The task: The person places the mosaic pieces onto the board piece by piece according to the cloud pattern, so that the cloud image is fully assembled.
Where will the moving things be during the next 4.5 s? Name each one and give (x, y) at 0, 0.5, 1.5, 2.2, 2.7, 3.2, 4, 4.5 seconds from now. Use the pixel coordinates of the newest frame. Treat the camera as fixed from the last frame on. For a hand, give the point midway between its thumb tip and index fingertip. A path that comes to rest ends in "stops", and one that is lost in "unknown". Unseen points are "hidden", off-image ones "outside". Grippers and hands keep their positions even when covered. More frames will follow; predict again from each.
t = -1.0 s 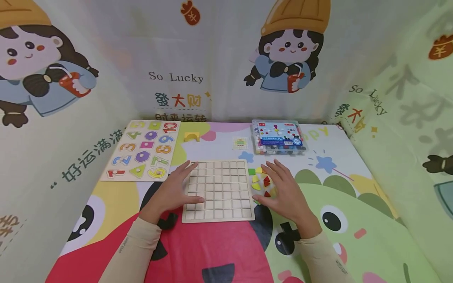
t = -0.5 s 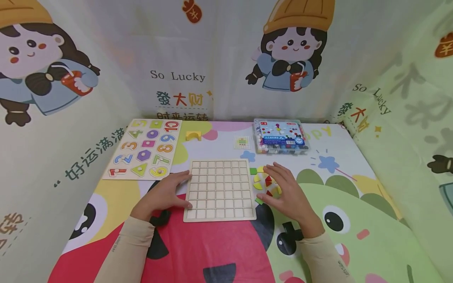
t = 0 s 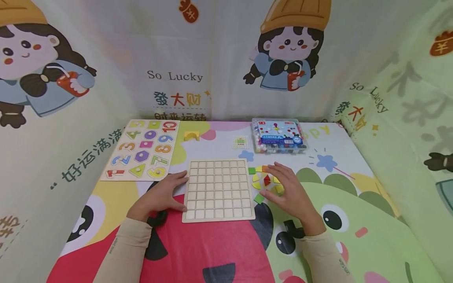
orange square mosaic piece: hidden (266, 168) (264, 168) (234, 167) (219, 171) stops
right hand: (263, 183) (279, 174) (265, 171) (232, 169) (217, 172) (216, 171) (228, 171) (259, 168)

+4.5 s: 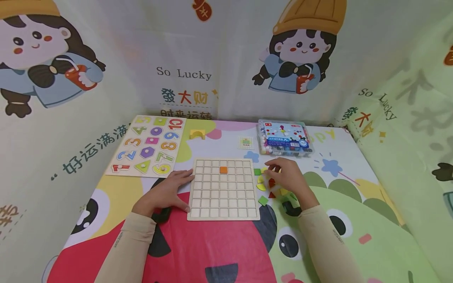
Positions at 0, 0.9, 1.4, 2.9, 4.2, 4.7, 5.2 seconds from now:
yellow mosaic piece: hidden (278, 170) (279, 171) (274, 173) (231, 169) stops
right hand: (266, 169) (280, 173) (281, 174) (276, 173) (230, 170) stops

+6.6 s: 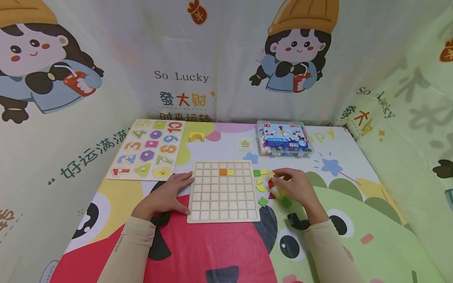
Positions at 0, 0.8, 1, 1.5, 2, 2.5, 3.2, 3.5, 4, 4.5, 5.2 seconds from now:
yellow mosaic piece: hidden (280, 182) (280, 182) (279, 182) (267, 176) (243, 177) (239, 179) stops
right hand: (273, 177) (281, 185) (281, 185) (281, 184) (267, 176) (242, 177) (237, 178) (236, 179) (237, 179) (239, 181) (243, 182)

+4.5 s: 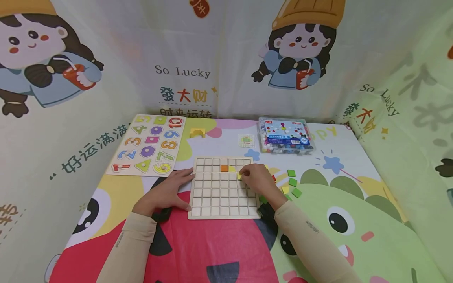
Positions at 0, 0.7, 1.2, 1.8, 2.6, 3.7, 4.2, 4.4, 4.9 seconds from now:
yellow mosaic piece: (284, 189) (284, 189) (284, 189) (284, 189) (285, 189) (281, 186) (279, 182) (276, 183) (259, 184)
right hand: (240, 178) (244, 179) (271, 179) (286, 187) (285, 193) (280, 189) (280, 185) (277, 185) (260, 185)

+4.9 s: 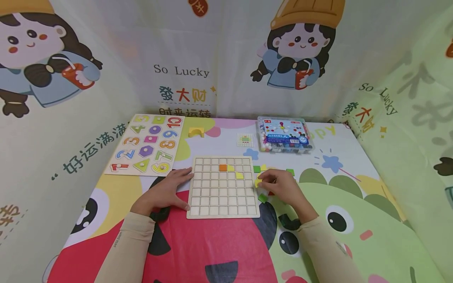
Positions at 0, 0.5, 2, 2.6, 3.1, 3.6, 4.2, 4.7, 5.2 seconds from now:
yellow mosaic piece: (258, 183) (243, 182) stops
right hand: (259, 185) (243, 183) (238, 187) (239, 186) (247, 181) (271, 170) (264, 170) stops

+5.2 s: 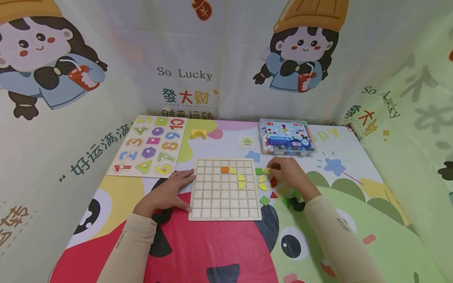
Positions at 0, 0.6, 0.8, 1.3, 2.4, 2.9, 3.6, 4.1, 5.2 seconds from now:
yellow mosaic piece: (267, 171) (242, 167) (230, 168) (216, 168) stops
yellow mosaic piece: (262, 178) (262, 178) (262, 178) (262, 178) (262, 178) (262, 178) (262, 178) (261, 178) (250, 174)
right hand: (269, 171) (243, 167) (231, 167) (215, 167) (216, 169) (244, 164) (265, 180) (261, 180) (251, 175)

